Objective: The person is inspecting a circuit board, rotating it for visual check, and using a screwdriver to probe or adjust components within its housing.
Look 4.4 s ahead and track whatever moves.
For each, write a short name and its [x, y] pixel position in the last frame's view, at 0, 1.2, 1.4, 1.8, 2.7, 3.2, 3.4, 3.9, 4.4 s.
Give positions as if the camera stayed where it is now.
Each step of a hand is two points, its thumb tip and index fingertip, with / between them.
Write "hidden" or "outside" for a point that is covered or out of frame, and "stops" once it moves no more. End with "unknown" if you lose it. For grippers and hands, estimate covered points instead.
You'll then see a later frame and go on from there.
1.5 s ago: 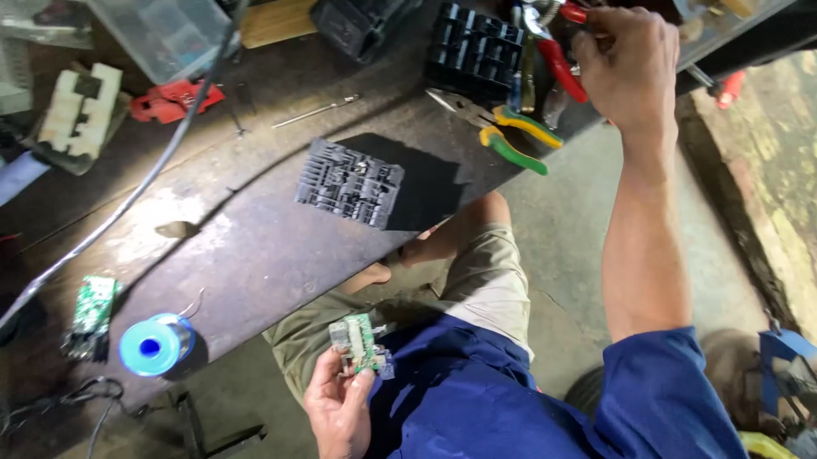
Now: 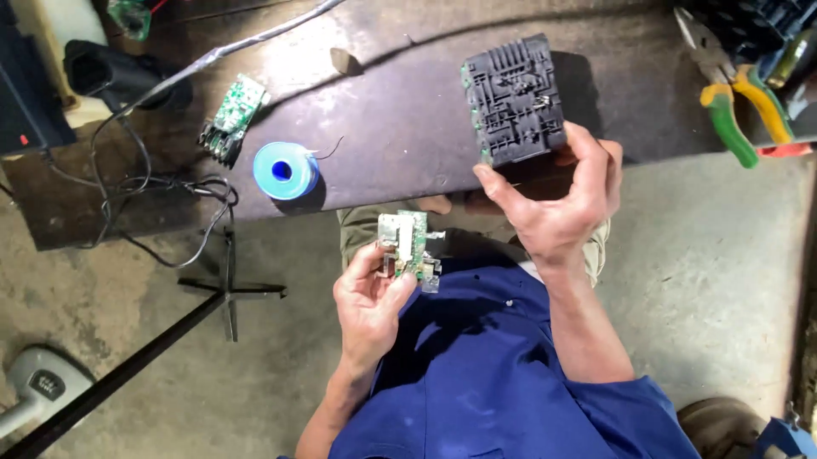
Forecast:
green circuit board with black connector and metal tabs: [408, 247] [466, 263] [485, 250] [484, 250] [470, 262] [467, 261] [468, 262] [462, 214] [518, 117]
left hand: [409, 273]/[396, 240] [461, 312]/[436, 233] [451, 279]/[435, 221] [467, 265]/[465, 235] [449, 245]/[454, 256] [456, 245]/[461, 260] [451, 247]/[455, 262] [430, 211]/[434, 217] [497, 99]/[494, 108]
right hand: [480, 164]/[566, 130] [487, 273]/[476, 260] [498, 259]/[505, 256] [498, 242]/[503, 246] [486, 251]/[487, 261] [481, 250]/[484, 266] [482, 250]/[484, 270] [550, 222]/[547, 206] [567, 141]/[592, 107]

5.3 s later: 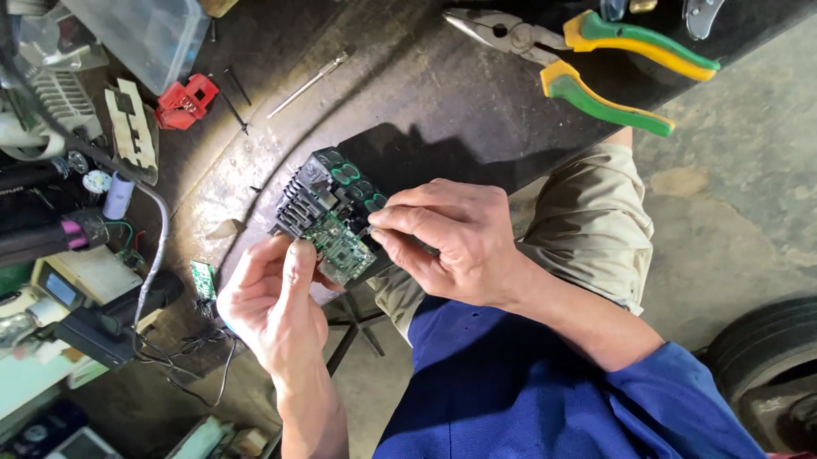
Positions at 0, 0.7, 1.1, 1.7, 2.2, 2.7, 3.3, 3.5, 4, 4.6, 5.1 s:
green circuit board with black connector and metal tabs: [329, 236] [337, 235] [331, 239] [331, 240] [332, 239] [330, 240] [319, 244] [310, 248] [312, 242] stops
black battery pack housing: [332, 204] [332, 204] [333, 215] [326, 222] [327, 222] [324, 222] [331, 220] stops
left hand: [304, 245]/[304, 247] [346, 283]/[304, 252] [348, 283]/[314, 266] [328, 287]/[311, 285] [334, 283]/[298, 281] [334, 283]/[298, 269] [335, 281]/[292, 271] [321, 285]/[290, 266] [293, 255]/[292, 273] [340, 270]/[307, 255] [324, 272]/[313, 251]
right hand: [374, 226]/[373, 223] [391, 222]/[372, 220] [378, 245]/[373, 219] [370, 228]/[371, 218] [369, 227]/[372, 217] [371, 227]/[371, 220] [355, 281]/[308, 198] [339, 273]/[268, 194] [349, 258]/[270, 201] [331, 257]/[264, 202] [339, 256]/[265, 204]

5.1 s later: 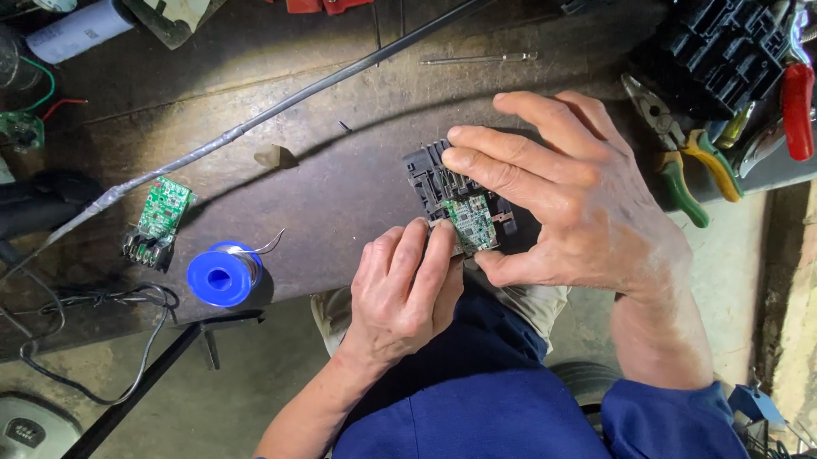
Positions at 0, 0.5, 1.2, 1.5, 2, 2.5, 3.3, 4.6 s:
green circuit board with black connector and metal tabs: [468, 214] [468, 215] [459, 207] [455, 206] [465, 216] [461, 207] [450, 210] [470, 193]
black battery pack housing: [460, 198] [458, 196] [451, 190] [447, 191] [450, 197] [440, 197] [431, 201] [454, 180]
left hand: [445, 250]/[446, 224] [446, 247]/[439, 235] [443, 254]/[421, 230] [440, 253]/[416, 227] [441, 262]/[421, 242] [413, 268]/[405, 249] [406, 269]/[408, 251] [441, 238]/[418, 215]
right hand: [478, 237]/[449, 154] [469, 235]/[448, 152] [460, 224]/[446, 217] [444, 227]/[443, 219] [482, 240]/[513, 189] [469, 216]/[501, 154] [457, 222]/[479, 152] [457, 221]/[498, 166]

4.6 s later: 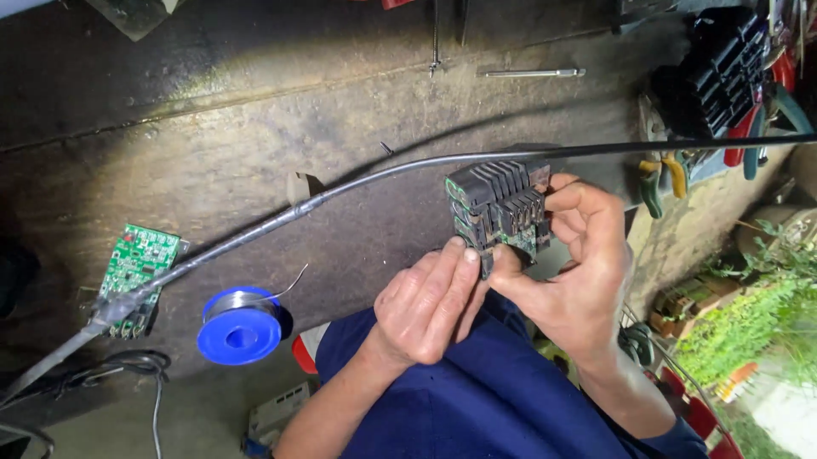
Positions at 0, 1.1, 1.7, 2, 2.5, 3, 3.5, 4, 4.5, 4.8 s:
green circuit board with black connector and metal tabs: [520, 229] [532, 223] [537, 223] [544, 222] [544, 225] [542, 223] [539, 221] [537, 235] [552, 241] [547, 240]
black battery pack housing: [500, 213] [518, 203] [524, 201] [531, 200] [533, 205] stops
left hand: [488, 273]/[470, 255] [497, 246]/[498, 245] [495, 223]/[472, 206] [499, 218]/[490, 216] [493, 224]/[490, 213] [494, 220]/[491, 213] [482, 220]/[478, 209] [493, 252]/[455, 212] [566, 271]/[551, 202] [548, 263]/[538, 197]
right hand: [498, 250]/[550, 204] [516, 239]/[569, 175] [522, 239]/[578, 174] [526, 242]/[584, 177] [510, 238]/[567, 184] [504, 239]/[564, 184] [508, 226]/[572, 191] [533, 273]/[574, 191] [571, 203]/[560, 184] [561, 200]/[552, 182]

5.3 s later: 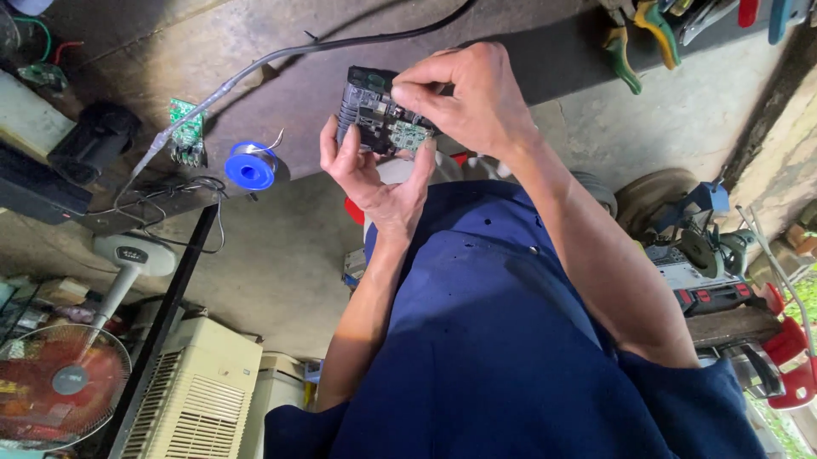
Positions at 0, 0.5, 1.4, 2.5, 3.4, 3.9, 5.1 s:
green circuit board with black connector and metal tabs: [400, 131] [401, 134] [398, 136] [401, 135] [412, 136] [416, 139] [400, 140]
black battery pack housing: [387, 111] [388, 112] [380, 114] [390, 116] [403, 119] [405, 119] [389, 122]
yellow screwdriver: hidden hidden hidden outside outside outside [482, 141]
left hand: [430, 146]/[356, 138] [433, 145]/[355, 133] [427, 138]/[353, 134] [438, 143]/[358, 133] [444, 142]/[375, 135] [447, 145]/[377, 140] [443, 140]/[355, 134]
right hand: [400, 89]/[398, 98] [434, 113]/[427, 99] [420, 110]/[417, 96] outside [733, 31]/[720, 43] outside [494, 158]/[488, 140]

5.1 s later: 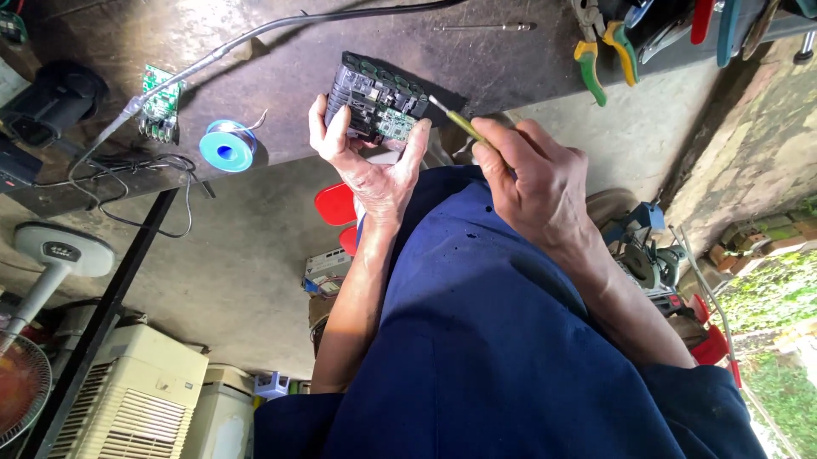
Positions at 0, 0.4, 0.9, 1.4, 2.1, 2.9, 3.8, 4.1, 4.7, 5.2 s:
green circuit board with black connector and metal tabs: [387, 122] [389, 122] [391, 118] [388, 118] [386, 114] [380, 112] [382, 112] [384, 118] [402, 106] [408, 107]
black battery pack housing: [377, 103] [375, 100] [380, 96] [378, 94] [370, 93] [370, 91] [371, 92] [373, 94] [385, 100] [394, 104]
yellow screwdriver: [467, 128] [474, 120] [456, 117] [444, 112] [430, 118] [425, 127] [438, 112] [456, 112] [466, 108] [471, 93]
left hand: [428, 127]/[342, 112] [424, 138]/[339, 110] [383, 127]/[332, 99] [368, 126]/[339, 101] [358, 121]/[323, 77] [384, 117]/[325, 67] [386, 122]/[325, 66] [408, 154]/[315, 87] [406, 142]/[329, 74] [418, 137]/[349, 104]
right hand: [480, 142]/[474, 125] [489, 134]/[479, 113] [418, 144]/[447, 139] [407, 129]/[428, 113] [395, 133]/[420, 115] [429, 134]/[423, 111] [446, 129]/[443, 114] [415, 127]/[440, 77] [437, 139]/[446, 86] [431, 121]/[440, 100]

